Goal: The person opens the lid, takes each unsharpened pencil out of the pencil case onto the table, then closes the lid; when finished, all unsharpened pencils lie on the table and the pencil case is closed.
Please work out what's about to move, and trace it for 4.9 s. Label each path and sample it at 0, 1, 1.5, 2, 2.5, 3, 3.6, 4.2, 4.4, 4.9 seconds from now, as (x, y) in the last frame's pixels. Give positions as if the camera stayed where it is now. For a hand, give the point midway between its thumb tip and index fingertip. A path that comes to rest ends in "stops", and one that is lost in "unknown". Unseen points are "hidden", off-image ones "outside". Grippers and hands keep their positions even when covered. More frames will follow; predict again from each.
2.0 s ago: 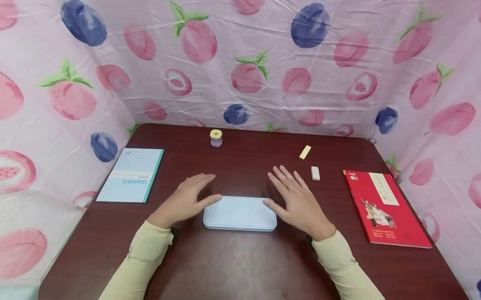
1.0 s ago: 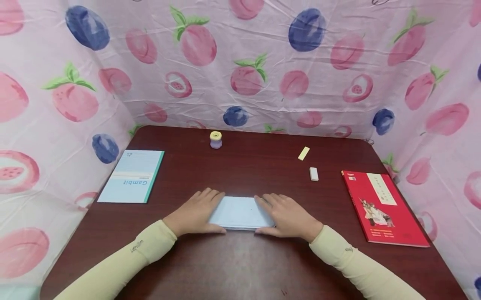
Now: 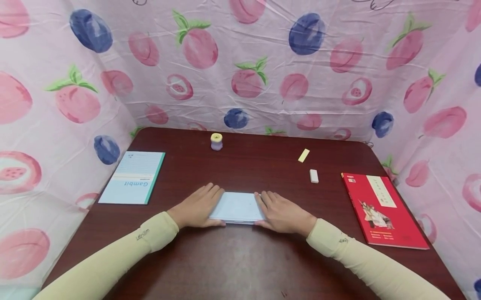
light blue pencil case: (238, 208) (238, 202) (239, 197) stops
left hand: (230, 208) (219, 192) (220, 196) stops
right hand: (259, 209) (266, 184) (264, 170) (263, 177) (269, 189) (267, 202) (269, 203) (268, 203) (269, 203) (280, 202)

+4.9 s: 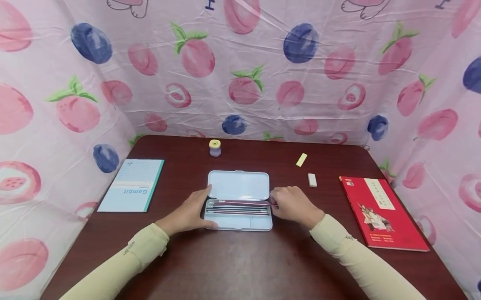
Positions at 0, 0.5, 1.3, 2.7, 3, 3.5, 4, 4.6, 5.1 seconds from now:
red pencil: (247, 202) (265, 204) (288, 203) (295, 199) stops
right hand: (280, 206) (298, 207) (317, 209) (322, 204) (319, 200) (284, 197) (270, 205) (267, 208) (266, 209)

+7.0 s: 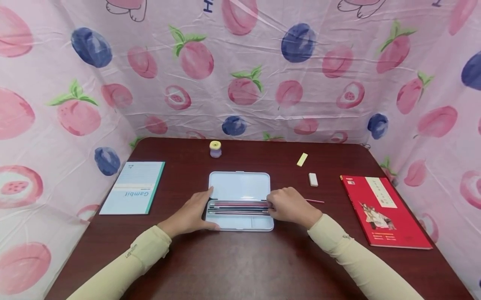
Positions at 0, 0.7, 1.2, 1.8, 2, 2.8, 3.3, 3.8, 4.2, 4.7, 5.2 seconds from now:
dark blue pencil: (242, 206) (259, 207) (271, 207) (283, 208) (287, 209) (301, 210) stops
right hand: (276, 209) (292, 211) (302, 212) (314, 216) (318, 216) (333, 220) (332, 219) (329, 218) (328, 213) (298, 202) (272, 206)

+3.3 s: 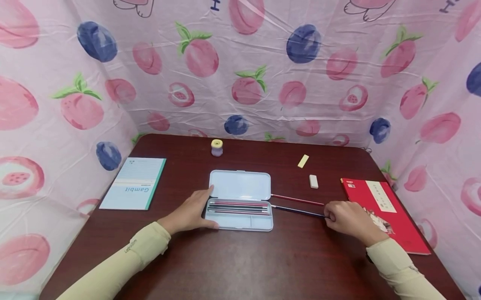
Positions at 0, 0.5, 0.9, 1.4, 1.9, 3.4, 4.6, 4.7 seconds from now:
right hand: (331, 221) (328, 220) (328, 215) (298, 203) (272, 206) stops

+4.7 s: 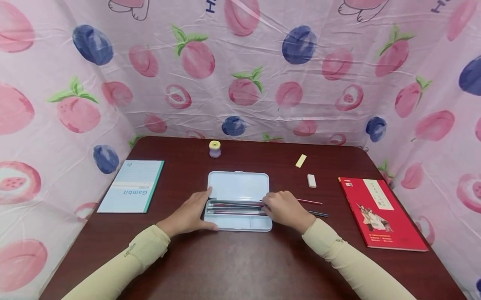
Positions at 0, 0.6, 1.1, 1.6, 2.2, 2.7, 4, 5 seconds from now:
dark green striped pencil: (240, 203) (248, 204) (258, 205) (267, 206) (280, 208) (290, 210) (300, 214) hidden
right hand: (268, 208) (278, 208) (288, 211) (297, 212) (310, 217) (318, 219) (330, 224) (281, 208)

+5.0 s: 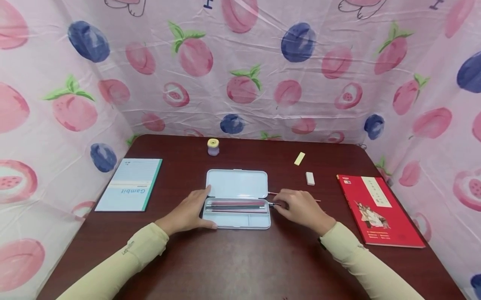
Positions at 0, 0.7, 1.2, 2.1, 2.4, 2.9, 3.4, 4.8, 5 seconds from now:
gray striped pencil: (236, 206) (236, 206) (236, 205) (236, 203) (236, 202) (238, 201) (246, 202) (274, 209) (277, 210)
right hand: (279, 206) (265, 208) (265, 207) (266, 206) (266, 206) (268, 207) (279, 208) (304, 220) (307, 220)

